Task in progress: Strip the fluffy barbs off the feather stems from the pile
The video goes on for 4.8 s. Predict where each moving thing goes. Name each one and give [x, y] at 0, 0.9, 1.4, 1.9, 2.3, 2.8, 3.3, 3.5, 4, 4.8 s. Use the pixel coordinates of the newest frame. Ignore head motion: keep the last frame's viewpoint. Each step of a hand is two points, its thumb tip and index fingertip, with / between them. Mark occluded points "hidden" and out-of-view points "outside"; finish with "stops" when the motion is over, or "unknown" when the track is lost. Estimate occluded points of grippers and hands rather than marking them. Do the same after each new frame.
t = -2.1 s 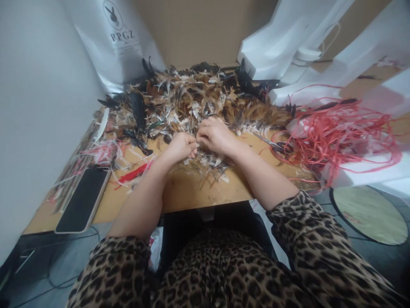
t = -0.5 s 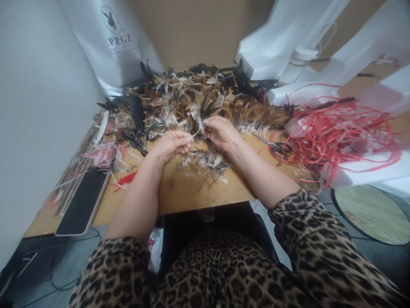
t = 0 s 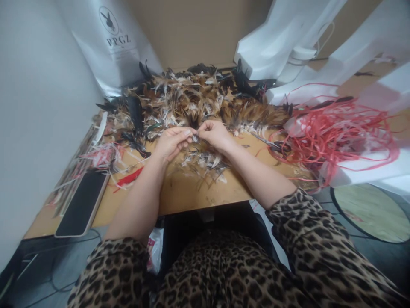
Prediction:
small bundle of brown feathers: [197, 129] [196, 134] [196, 134] [195, 135] [195, 135] [194, 137] stops
left hand: [192, 133]/[195, 133] [194, 138]/[193, 136] [198, 143]/[196, 139] [197, 140]/[194, 140] [195, 139]/[193, 138] [193, 139]/[191, 136] [194, 142]/[193, 138] [193, 141]/[194, 138] [192, 142]/[195, 140] [191, 142]/[194, 141]
right hand: [198, 134]/[200, 134] [193, 137]/[198, 140] [190, 136]/[196, 140] [196, 138]/[194, 136] [196, 133]/[198, 136] [195, 132]/[194, 133] [198, 139]/[193, 137] [197, 140]/[193, 138] [196, 144]/[194, 144] [196, 143]/[194, 143]

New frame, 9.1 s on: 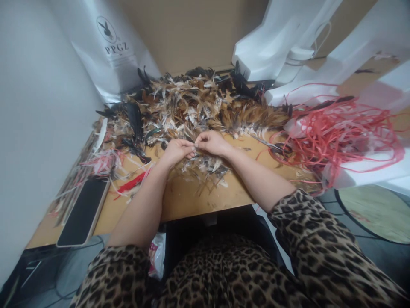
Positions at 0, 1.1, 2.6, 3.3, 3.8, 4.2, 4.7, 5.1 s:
left hand: [198, 149]/[196, 148] [193, 146]/[191, 146] [193, 144]/[191, 143] [195, 143]/[190, 141] [194, 143]/[188, 140] [194, 145]/[194, 143] [197, 148]/[194, 147] [196, 150]/[194, 148]
right hand: [196, 145]/[196, 147] [196, 145]/[196, 147] [196, 147]/[195, 148] [194, 143]/[196, 144] [194, 144]/[194, 145] [192, 142]/[194, 143] [193, 141]/[190, 139] [197, 143]/[194, 145]

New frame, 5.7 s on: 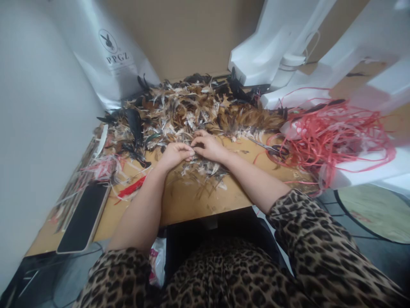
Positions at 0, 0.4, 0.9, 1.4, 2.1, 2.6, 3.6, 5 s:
small bundle of brown feathers: [195, 148] [193, 149] [191, 149] [193, 150] [192, 150] [192, 150] [199, 141] [200, 127]
left hand: [195, 153]/[193, 152] [193, 151]/[190, 151] [192, 152]/[189, 149] [193, 154]/[191, 151] [188, 149]/[192, 148] [189, 149]/[191, 149] [186, 153]/[188, 154] [196, 139]/[198, 138]
right hand: [195, 149]/[191, 147] [195, 149]/[193, 149] [193, 148]/[192, 150] [196, 151]/[193, 152] [195, 150]/[193, 151] [194, 149]/[191, 149] [202, 144]/[200, 145] [198, 133]/[199, 134]

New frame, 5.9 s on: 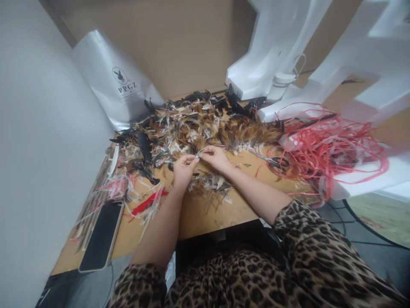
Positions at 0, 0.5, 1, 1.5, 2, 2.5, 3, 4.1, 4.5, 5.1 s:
small bundle of brown feathers: [199, 146] [199, 148] [198, 149] [197, 155] [198, 152] [199, 150] [197, 154] [196, 150] stops
right hand: [199, 155]/[201, 155] [200, 156]/[201, 157] [199, 158]/[200, 157] [199, 161]/[199, 159] [200, 160]/[201, 158] [199, 160]/[205, 158] [199, 164]/[202, 161] [198, 157]/[201, 157] stops

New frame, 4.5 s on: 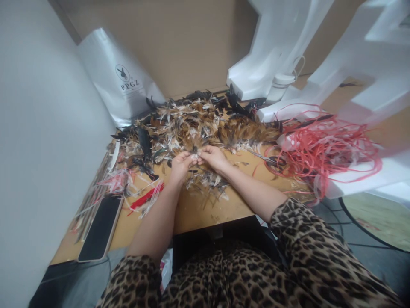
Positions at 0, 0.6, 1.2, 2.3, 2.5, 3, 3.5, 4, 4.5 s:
small bundle of brown feathers: [195, 145] [195, 146] [194, 146] [195, 145] [194, 145] [195, 146] [196, 145] [242, 137] [241, 139]
right hand: [196, 152]/[199, 154] [197, 153]/[199, 154] [196, 157]/[197, 154] [198, 155]/[200, 157] [197, 153]/[199, 154] [195, 155]/[200, 156] [198, 151]/[200, 153] [242, 140]/[245, 144] [243, 145]/[245, 149]

